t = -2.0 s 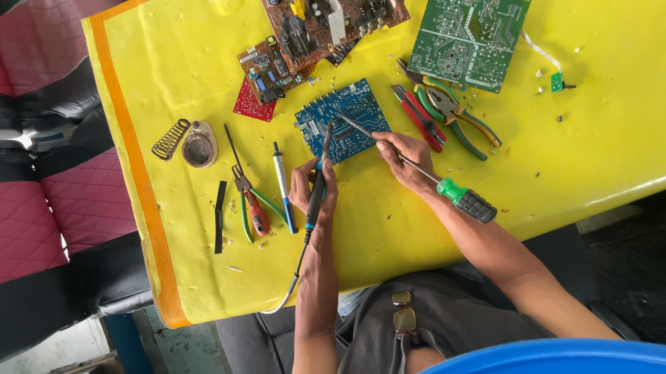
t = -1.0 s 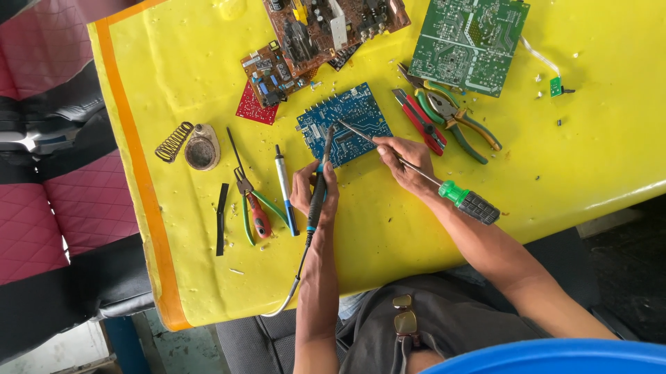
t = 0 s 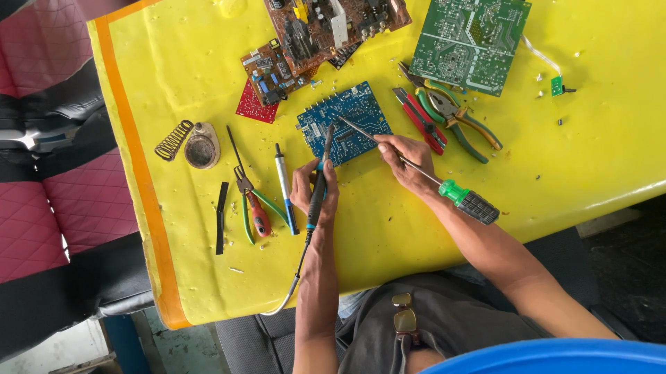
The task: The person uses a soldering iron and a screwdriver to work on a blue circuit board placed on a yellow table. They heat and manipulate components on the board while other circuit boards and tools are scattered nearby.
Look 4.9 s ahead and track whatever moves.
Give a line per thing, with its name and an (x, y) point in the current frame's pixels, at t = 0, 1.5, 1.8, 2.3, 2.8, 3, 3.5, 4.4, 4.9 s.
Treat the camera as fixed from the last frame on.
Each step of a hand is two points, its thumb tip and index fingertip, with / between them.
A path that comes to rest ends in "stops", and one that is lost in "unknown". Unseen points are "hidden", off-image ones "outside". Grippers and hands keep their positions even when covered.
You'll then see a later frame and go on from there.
black and blue soldering iron: (319, 185) (325, 185) (324, 186) (317, 185) (312, 179) (310, 177) stops
left hand: (326, 163)/(318, 160) (332, 166)/(325, 163) (331, 167)/(324, 163) (324, 162)/(315, 160) (316, 157)/(308, 155) (316, 157)/(308, 154) stops
right hand: (383, 145)/(375, 139) (382, 143)/(374, 137) (380, 137)/(372, 131) (375, 133)/(369, 129) (372, 137)/(369, 129) (372, 138)/(367, 131) (373, 136)/(369, 129) (373, 137)/(369, 132) (378, 132)/(374, 126)

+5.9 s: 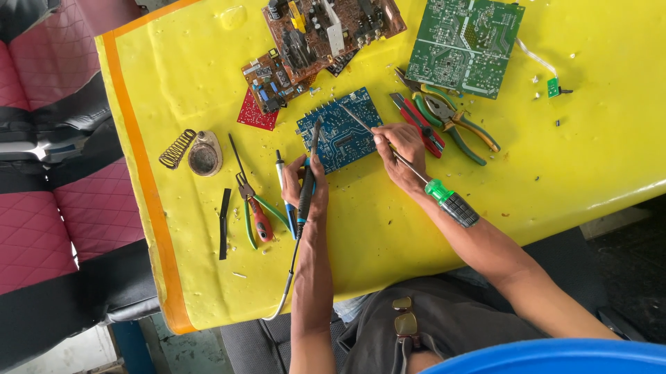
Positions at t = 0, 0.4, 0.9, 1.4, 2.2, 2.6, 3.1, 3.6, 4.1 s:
screwdriver with green and black handle: (412, 166) (411, 168) (420, 157) (422, 159) (426, 170) stops
right hand: (377, 136)/(372, 131) (374, 139)/(369, 135) (377, 133)/(370, 129) (383, 130)/(375, 126) (392, 136)/(386, 132) (389, 137)/(384, 133) stops

